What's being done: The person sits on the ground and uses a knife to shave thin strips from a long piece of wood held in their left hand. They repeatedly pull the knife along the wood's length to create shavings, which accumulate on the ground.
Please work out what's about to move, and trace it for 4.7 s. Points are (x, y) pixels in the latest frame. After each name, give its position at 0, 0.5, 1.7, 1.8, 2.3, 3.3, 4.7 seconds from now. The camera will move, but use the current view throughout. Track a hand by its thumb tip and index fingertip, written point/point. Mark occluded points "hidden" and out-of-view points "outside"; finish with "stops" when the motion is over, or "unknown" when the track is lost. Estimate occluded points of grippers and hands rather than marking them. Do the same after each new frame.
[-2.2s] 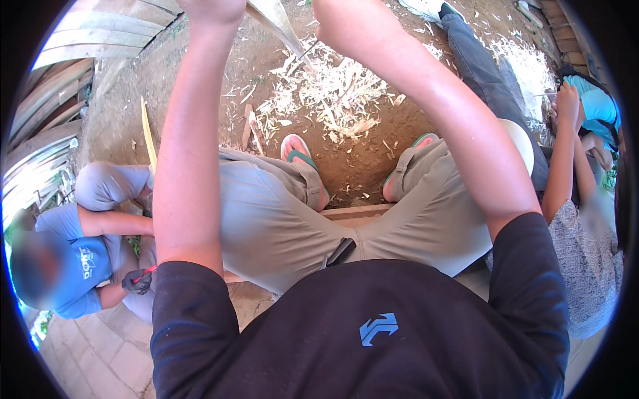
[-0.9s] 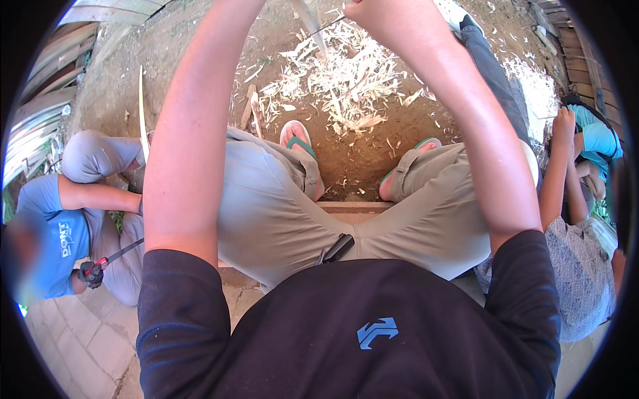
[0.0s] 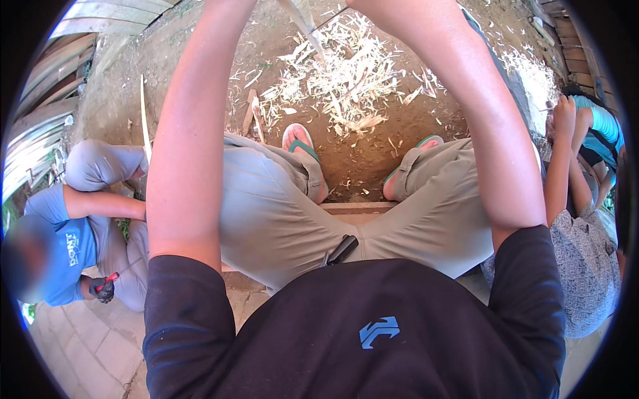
curved knife with wooden handle: (337, 13) (345, 11) hidden hidden (330, 27) (332, 22) (333, 30)
right hand: outside outside (373, 14)/(378, 8) (370, 20)/(376, 14) (360, 10)/(361, 5) outside (356, 6)/(356, 3)

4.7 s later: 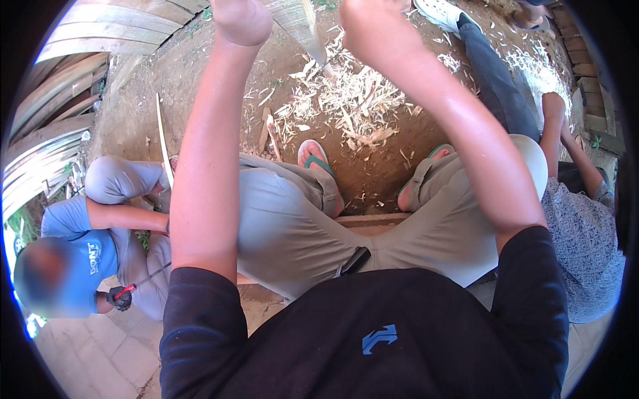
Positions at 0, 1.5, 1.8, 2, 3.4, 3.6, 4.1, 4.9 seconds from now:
long pale tapered piece of wood: (292, 18) (279, 27) (278, 29) (279, 31) (285, 38) (285, 39) (280, 37) (278, 24)
curved knife with wooden handle: (336, 50) (327, 50) (324, 48) (322, 49) (322, 55) (325, 53) (329, 48) hidden
right hand: (355, 24)/(355, 21) (353, 30)/(361, 28) (350, 24)/(357, 20) (348, 21)/(353, 17) (354, 31)/(357, 28) (347, 36)/(355, 31) (355, 25)/(365, 27) (355, 39)/(356, 31)

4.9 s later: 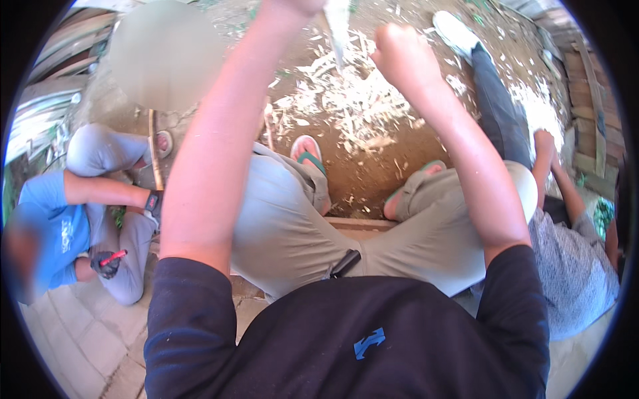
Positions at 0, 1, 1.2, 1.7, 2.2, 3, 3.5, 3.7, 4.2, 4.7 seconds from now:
long pale tapered piece of wood: (337, 18) (326, 2) (328, 26) (318, 13) (326, 22) (311, 14) outside (306, 5) outside outside
curved knife with wooden handle: hidden (376, 89) (376, 89) (376, 89) (376, 89) (370, 84) (369, 80) (372, 80) (350, 86) (346, 93)
right hand: (383, 51)/(385, 43) (331, 168)/(341, 168) (355, 343)/(340, 328) (436, 361)/(404, 357) (484, 298)/(458, 328) (365, 100)/(385, 89) (373, 88)/(383, 87) (378, 93)/(384, 94) (347, 104)/(350, 101) (340, 105)/(343, 101)

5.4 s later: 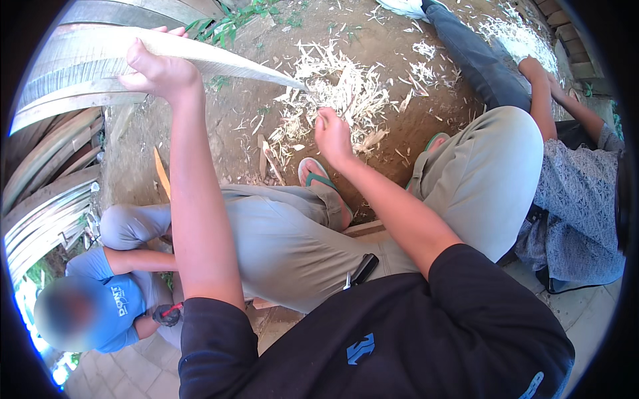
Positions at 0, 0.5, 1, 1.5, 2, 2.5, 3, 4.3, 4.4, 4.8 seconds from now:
long pale tapered piece of wood: (170, 52) (169, 56) (168, 63) (170, 63) (169, 62) (174, 57) (175, 58) (205, 53) (221, 64) (235, 88)
curved knife with wooden handle: (316, 105) (315, 103) (306, 99) (315, 99) (312, 103) (321, 106) (310, 100) (317, 96) (314, 96) (317, 87)
left hand: (131, 45)/(137, 44) (126, 52)/(127, 54) (124, 56)/(125, 62) (131, 47)/(117, 73) (122, 61)/(111, 72) (128, 52)/(111, 63) (136, 37)/(111, 72) (146, 32)/(145, 34) (144, 31)/(145, 28) (162, 9)/(153, 6)
right hand: (318, 118)/(320, 111) (314, 118)/(315, 111) (316, 115)/(316, 108) (320, 112)/(320, 106) (312, 117)/(314, 114) (322, 113)/(324, 111) (312, 110)/(315, 106) (319, 112)/(325, 108) (315, 112)/(320, 108) (310, 95)/(329, 87)

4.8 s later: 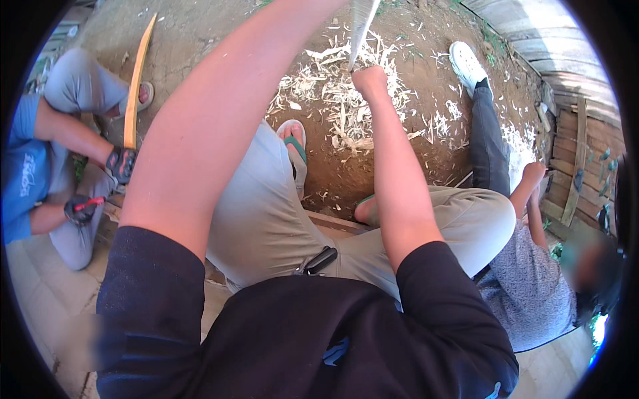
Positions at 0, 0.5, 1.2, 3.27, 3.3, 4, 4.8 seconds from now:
long pale tapered piece of wood: (362, 18) (351, 22) (369, 33) (377, 23) (374, 26) (380, 22) (405, 16)
curved knife with wooden handle: (352, 70) (352, 78) (350, 80) stops
right hand: (346, 71)/(364, 77) (354, 90)/(353, 94) (352, 93)/(351, 97) (341, 96)/(343, 99) (342, 98)/(344, 100) (338, 93)/(340, 97) (337, 94)/(338, 96)

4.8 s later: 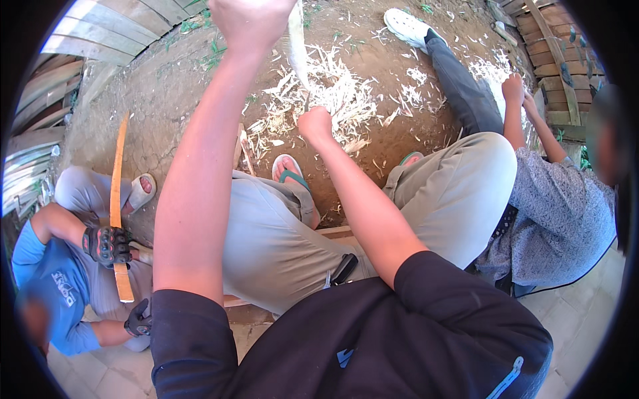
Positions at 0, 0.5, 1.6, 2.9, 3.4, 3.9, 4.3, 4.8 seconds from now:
long pale tapered piece of wood: (297, 32) (295, 41) (279, 48) (275, 43) (275, 31) (273, 31) (267, 28) (272, 33)
right hand: (305, 116)/(308, 118) (306, 113)/(309, 118) (312, 111)/(319, 110) (317, 113)/(318, 112) (323, 108)/(322, 109) (322, 114)/(324, 114) (317, 111)/(318, 112) (317, 112)/(316, 114)

